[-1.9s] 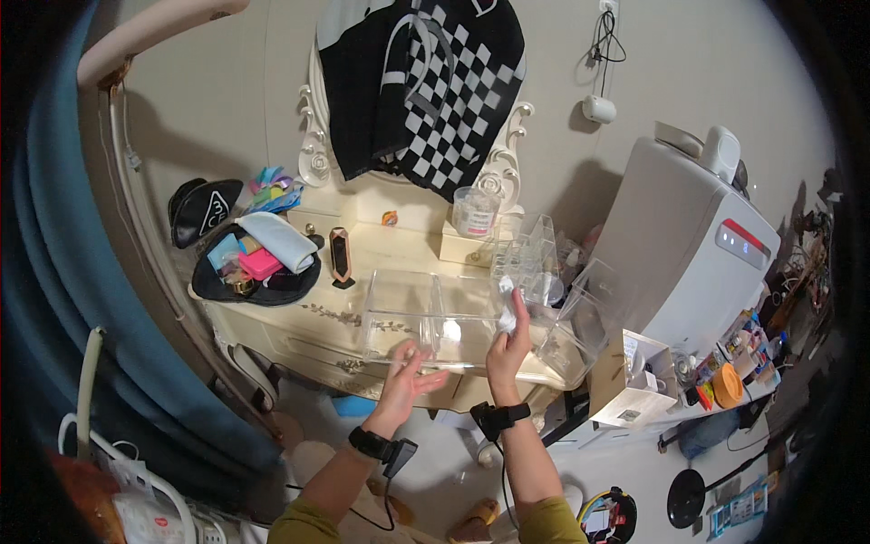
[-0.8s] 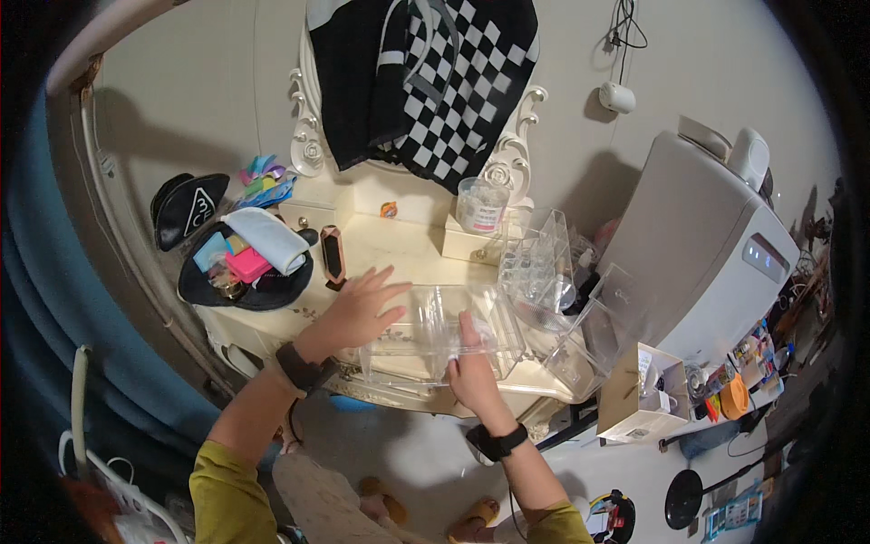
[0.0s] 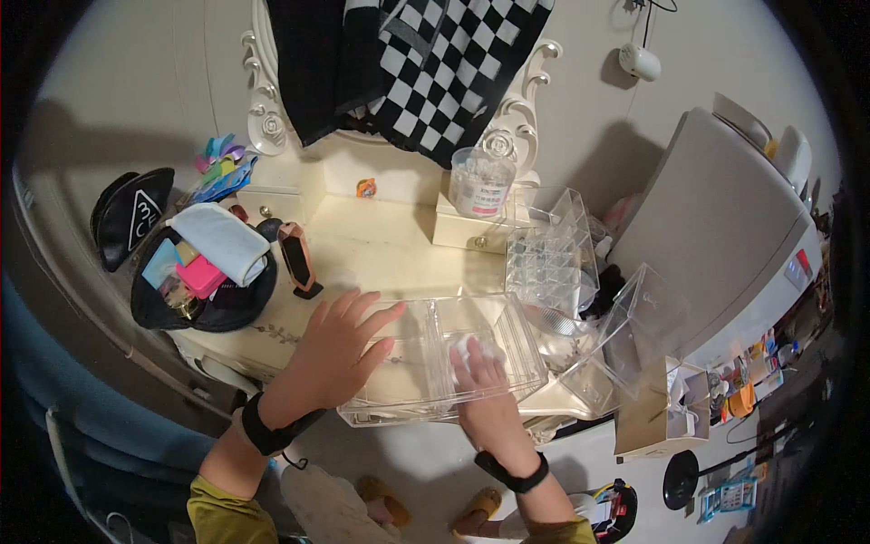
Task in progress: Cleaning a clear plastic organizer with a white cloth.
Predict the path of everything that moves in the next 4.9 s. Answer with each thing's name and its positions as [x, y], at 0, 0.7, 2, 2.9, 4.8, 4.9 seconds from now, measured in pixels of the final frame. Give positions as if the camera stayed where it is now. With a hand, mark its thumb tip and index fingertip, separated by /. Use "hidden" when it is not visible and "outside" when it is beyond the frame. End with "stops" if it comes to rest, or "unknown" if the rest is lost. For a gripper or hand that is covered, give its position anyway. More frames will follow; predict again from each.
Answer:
white cloth: [476, 356] [474, 367] [473, 351] [504, 389] [409, 364] [410, 362]
right hand: [454, 385]/[452, 348] [462, 395]/[455, 358] [515, 346]/[492, 318] [531, 381]/[516, 352] [389, 382]/[396, 342] [385, 377]/[393, 338]

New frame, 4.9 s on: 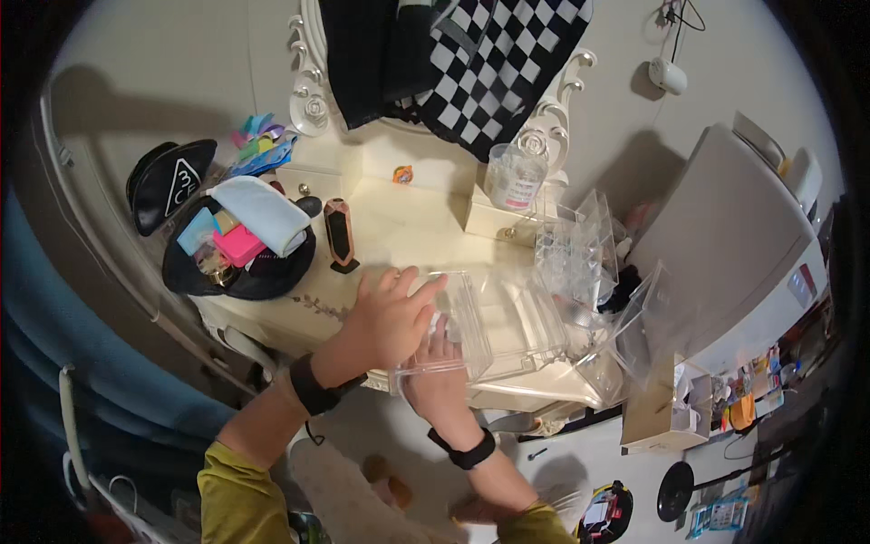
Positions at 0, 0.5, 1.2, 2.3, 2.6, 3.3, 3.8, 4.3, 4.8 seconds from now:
white cloth: [439, 340] [444, 333] [441, 399] [566, 500] [602, 515] [666, 512] [654, 508] [651, 507] [647, 505]
right hand: [414, 354]/[425, 316] [418, 357]/[416, 325] [484, 381]/[453, 360] [587, 487]/[571, 465] [585, 523]/[613, 498] [673, 502]/[658, 511] [660, 500]/[649, 508] [646, 502]/[638, 507] [647, 503]/[643, 505]

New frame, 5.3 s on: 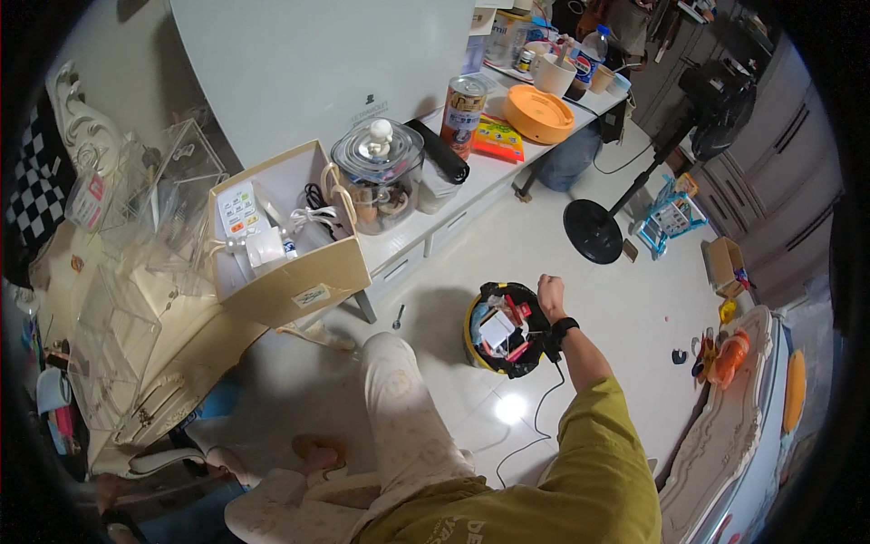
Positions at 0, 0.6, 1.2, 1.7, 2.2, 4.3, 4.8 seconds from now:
white cloth: hidden hidden hidden hidden hidden [73, 359] [51, 325]
left hand: [108, 469]/[111, 465] [81, 473]/[75, 464] [112, 510]/[106, 500] [195, 489]/[185, 472] [354, 466]/[348, 453] [77, 382]/[71, 363] [64, 375]/[54, 359]
right hand: [541, 268]/[539, 283] [541, 271]/[538, 285] [521, 277]/[518, 289] [539, 282]/[539, 287] [498, 407]/[501, 406] [62, 315]/[72, 324] [41, 262]/[43, 257]

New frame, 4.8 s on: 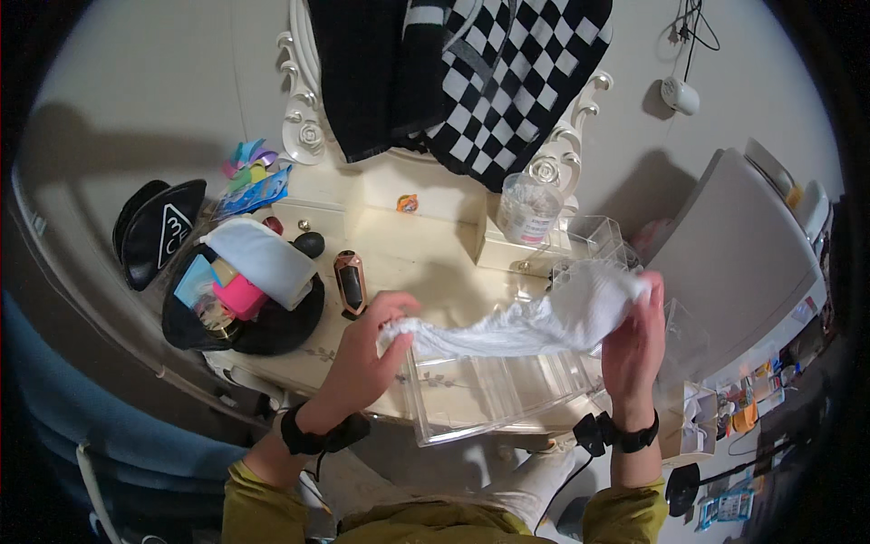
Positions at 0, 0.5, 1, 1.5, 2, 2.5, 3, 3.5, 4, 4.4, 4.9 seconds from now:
white cloth: [530, 326] [479, 381] [489, 390] [533, 260] [534, 253] [527, 370] [472, 373] [546, 354] [512, 372] [541, 351] [477, 379]
left hand: [411, 334]/[412, 304] [447, 412]/[431, 346] [485, 407]/[474, 358] [477, 204]/[487, 209] [498, 213]/[500, 218] [456, 449]/[425, 347] [453, 429]/[400, 354] [452, 426]/[393, 359] [426, 426]/[391, 360] [440, 418]/[409, 359] [436, 416]/[380, 362]
right hand: [629, 306]/[618, 294] [492, 393]/[492, 346] [506, 354]/[493, 350] [571, 259]/[573, 248] [589, 269]/[597, 258] [491, 390]/[502, 331] [432, 388]/[436, 334] [521, 369]/[527, 325] [471, 381]/[467, 331] [505, 383]/[506, 337] [435, 430]/[417, 388]

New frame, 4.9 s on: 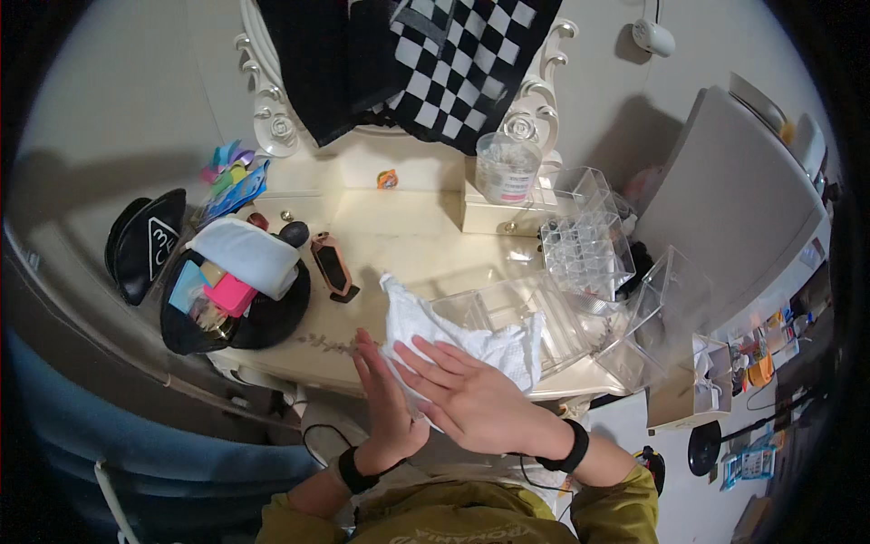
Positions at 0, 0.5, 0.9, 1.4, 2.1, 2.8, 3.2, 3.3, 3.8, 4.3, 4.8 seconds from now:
clear plastic organizer with compartments: [476, 347] [493, 342] [484, 342] [492, 339] [501, 341] [509, 344] [507, 344] [506, 344] [502, 345] stops
white cloth: [462, 347] [500, 450] [462, 397] [461, 377] [466, 376] [481, 417] [487, 430] [482, 426] [465, 381] [473, 402] [461, 381]
left hand: [428, 389]/[364, 339] [432, 410]/[399, 326] [462, 368]/[460, 303] [467, 369]/[461, 302] unknown
right hand: [425, 403]/[402, 361] [530, 421]/[494, 419] [492, 376]/[462, 356] [488, 353]/[450, 331] [497, 353]/[458, 331] [513, 392]/[478, 368] [519, 409]/[481, 385] [513, 400]/[476, 376] [497, 355]/[453, 329] [497, 374]/[464, 349] [485, 339]/[454, 324]

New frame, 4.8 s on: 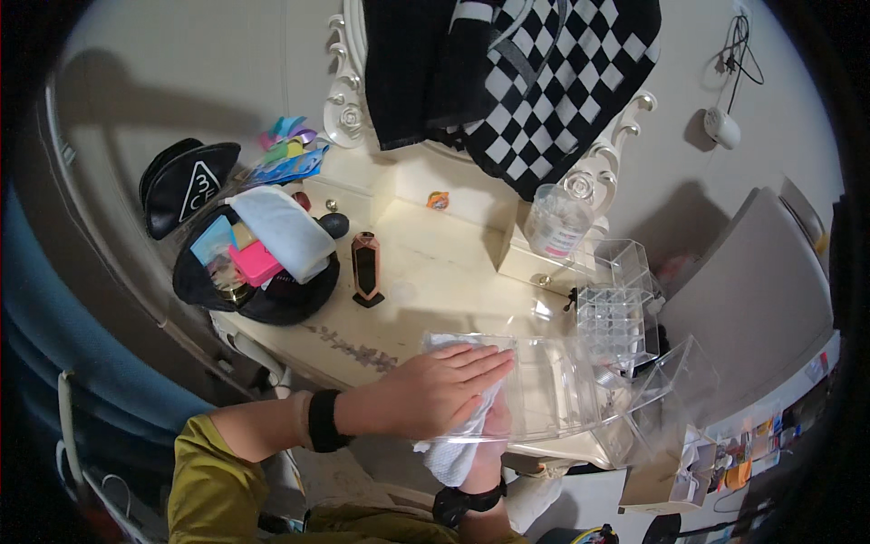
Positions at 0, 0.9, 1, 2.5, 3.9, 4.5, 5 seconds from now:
white cloth: [459, 415] [457, 439] [458, 442] [456, 451] [470, 412] [471, 415] [483, 436]
left hand: [481, 397]/[510, 359] [482, 397]/[500, 364] [481, 397]/[500, 363] [473, 391]/[510, 355] [478, 385]/[512, 365] stops
right hand: [496, 381]/[470, 358] [494, 390]/[465, 374] [494, 394]/[466, 378] [498, 411]/[472, 381] [435, 435]/[460, 406] [425, 426]/[427, 409] [427, 415]/[437, 390]

